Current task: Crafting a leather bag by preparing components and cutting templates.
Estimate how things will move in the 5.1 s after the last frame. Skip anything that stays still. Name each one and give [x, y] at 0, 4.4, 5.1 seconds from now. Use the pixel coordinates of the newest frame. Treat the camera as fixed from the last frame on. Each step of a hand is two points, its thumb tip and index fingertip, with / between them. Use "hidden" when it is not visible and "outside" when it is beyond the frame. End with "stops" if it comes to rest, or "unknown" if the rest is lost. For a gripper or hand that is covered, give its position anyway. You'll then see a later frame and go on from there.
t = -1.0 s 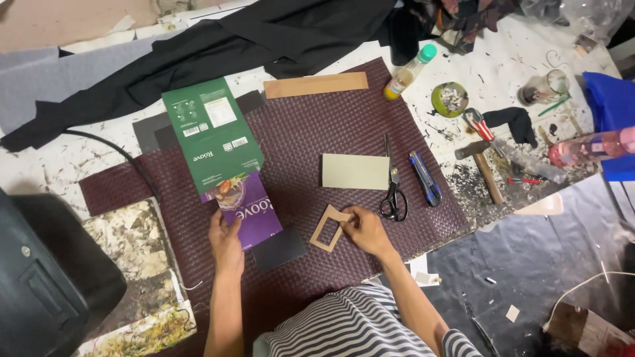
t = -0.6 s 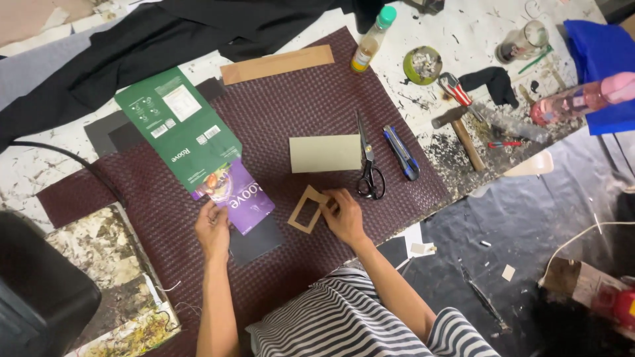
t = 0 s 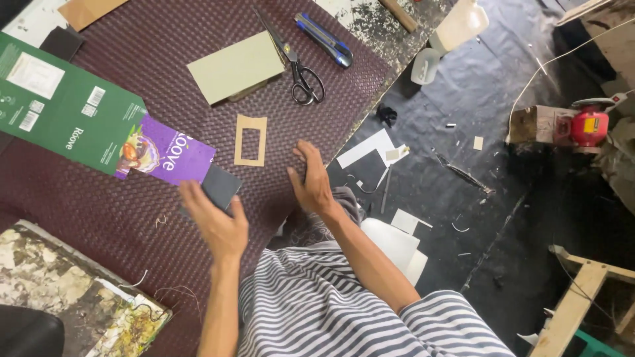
brown cardboard window template: [250, 141] [250, 141] [261, 126]
white L-shaped card sheet: [375, 145] [436, 31] [141, 174]
left hand: [235, 193]/[191, 178] [395, 50]/[395, 43] [169, 228]/[157, 228]
right hand: [291, 165]/[299, 140] [428, 56]/[435, 57] [221, 154]/[231, 109]

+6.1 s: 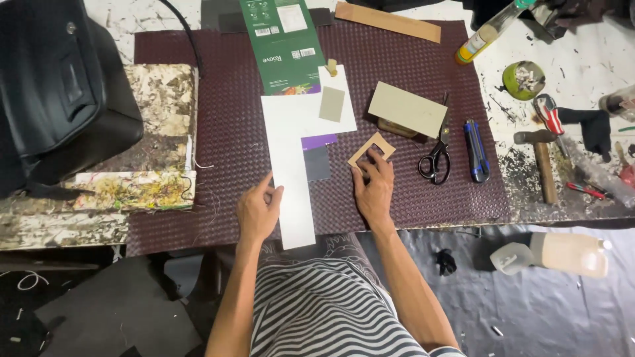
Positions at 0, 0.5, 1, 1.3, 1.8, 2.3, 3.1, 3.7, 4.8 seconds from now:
brown cardboard window template: [371, 156] [359, 154] [294, 181] [294, 182] [295, 168] [295, 167] [298, 166] [295, 166] [290, 166]
left hand: [280, 189]/[272, 173] [286, 194]/[276, 176] [277, 187]/[274, 172] [288, 197]/[285, 178] [293, 177]/[289, 156] [294, 174]/[293, 153] [308, 183]/[299, 159] [305, 181]/[295, 157] [312, 185]/[297, 157]
right hand: [353, 168]/[359, 164] [345, 174]/[350, 168] [301, 202]/[307, 182] [305, 203]/[309, 180] [301, 193]/[308, 170] [303, 190]/[307, 171] [441, 139]/[444, 128] [443, 140]/[452, 133] [447, 174]/[444, 174]

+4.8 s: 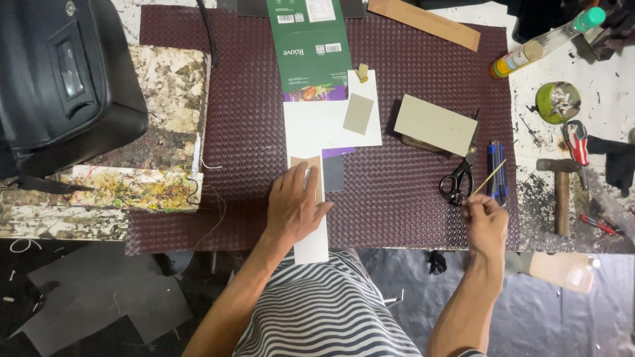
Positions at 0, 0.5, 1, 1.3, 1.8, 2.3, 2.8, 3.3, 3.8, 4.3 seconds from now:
brown cardboard window template: [309, 180] [312, 187] [286, 156] [312, 175] [312, 174] [302, 164] [296, 179] [308, 176] [309, 183] [309, 182]
thin yellowish marking stick: [488, 178] [385, 178] [386, 176] [389, 178] [386, 179] [383, 178] stops
left hand: [329, 202]/[316, 170] [318, 216]/[316, 208] [291, 180]/[263, 175] [312, 201]/[325, 226] [326, 207]/[320, 188] [310, 193]/[309, 184] [286, 206]/[270, 215] [313, 205]/[314, 188] [311, 197]/[308, 178] [316, 199]/[313, 170]
right hand: [470, 203]/[467, 202] [379, 202]/[373, 198] [368, 195]/[368, 192] [371, 194]/[369, 193] [372, 193]/[368, 197] stops

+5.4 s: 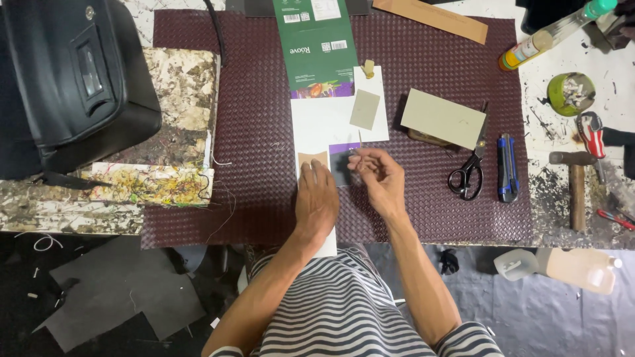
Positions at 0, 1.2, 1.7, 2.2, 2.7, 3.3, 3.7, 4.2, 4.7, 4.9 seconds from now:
thin yellowish marking stick: [360, 147] hidden hidden hidden hidden hidden [313, 155] stops
left hand: [327, 190]/[324, 168] [335, 193]/[325, 170] [305, 206]/[298, 186] [336, 193]/[331, 172] [336, 189]/[330, 169] [331, 189]/[328, 167] [331, 188]/[329, 167] stops
right hand: [360, 167]/[358, 150] [298, 188]/[297, 186] [299, 188]/[300, 192] [299, 176]/[300, 181] [297, 163]/[296, 164] [299, 154]/[300, 154] [300, 150]/[301, 151] [304, 147]/[303, 146] stops

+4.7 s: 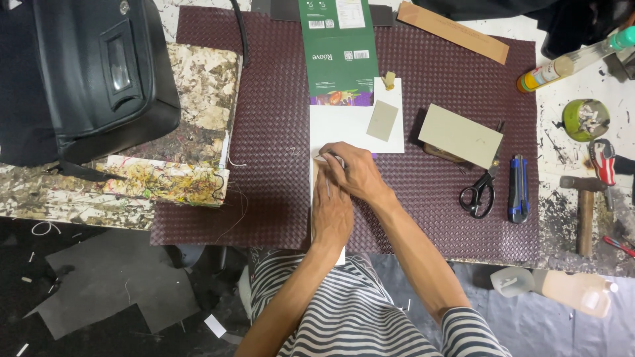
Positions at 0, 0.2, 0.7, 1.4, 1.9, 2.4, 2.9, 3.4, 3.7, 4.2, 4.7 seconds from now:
brown cardboard window template: [317, 177] [317, 177] [319, 175] [325, 173] [326, 174] [329, 177] [330, 179] stops
thin yellowish marking stick: [330, 161] [332, 162] hidden hidden hidden [352, 157] [355, 163] [355, 170] [357, 175] [357, 192] [358, 178]
left hand: [345, 195]/[342, 171] [344, 195]/[341, 171] [344, 194]/[341, 172] [342, 195]/[339, 173] [341, 196]/[339, 171] [334, 210]/[339, 170] [335, 206]/[340, 170] [333, 205]/[340, 173] [334, 207]/[341, 173] [331, 203]/[341, 173] [340, 201]/[340, 173]
right hand: [324, 154]/[322, 155] [325, 155]/[324, 154] [333, 158]/[332, 155] [347, 158]/[346, 155] [350, 159]/[348, 157] [356, 159]/[353, 156] [354, 164]/[353, 162] [354, 169]/[353, 166] [355, 177]/[353, 174] [359, 193]/[357, 190] [362, 180]/[361, 176]

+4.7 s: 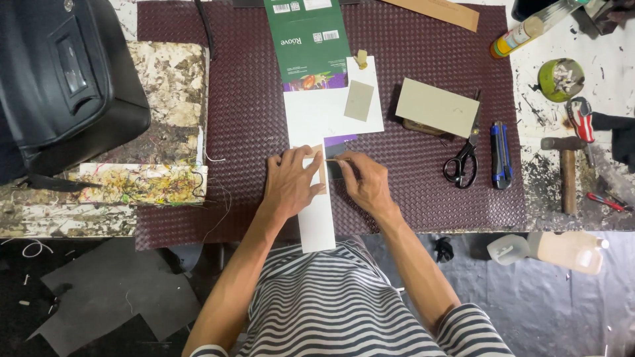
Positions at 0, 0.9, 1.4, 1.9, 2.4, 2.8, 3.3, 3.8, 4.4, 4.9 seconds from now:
thin yellowish marking stick: [335, 160] [334, 186] [338, 194] [333, 196] [318, 198] [318, 197] [316, 200] [327, 197] [332, 195] [334, 196]
right hand: [340, 161]/[338, 157] [337, 190]/[334, 187] [340, 198]/[337, 195] [330, 199]/[328, 196] [313, 202]/[311, 197] [313, 202]/[311, 197] [310, 203]/[307, 197] [325, 200]/[323, 196] [331, 198]/[330, 195] [336, 198]/[334, 194]

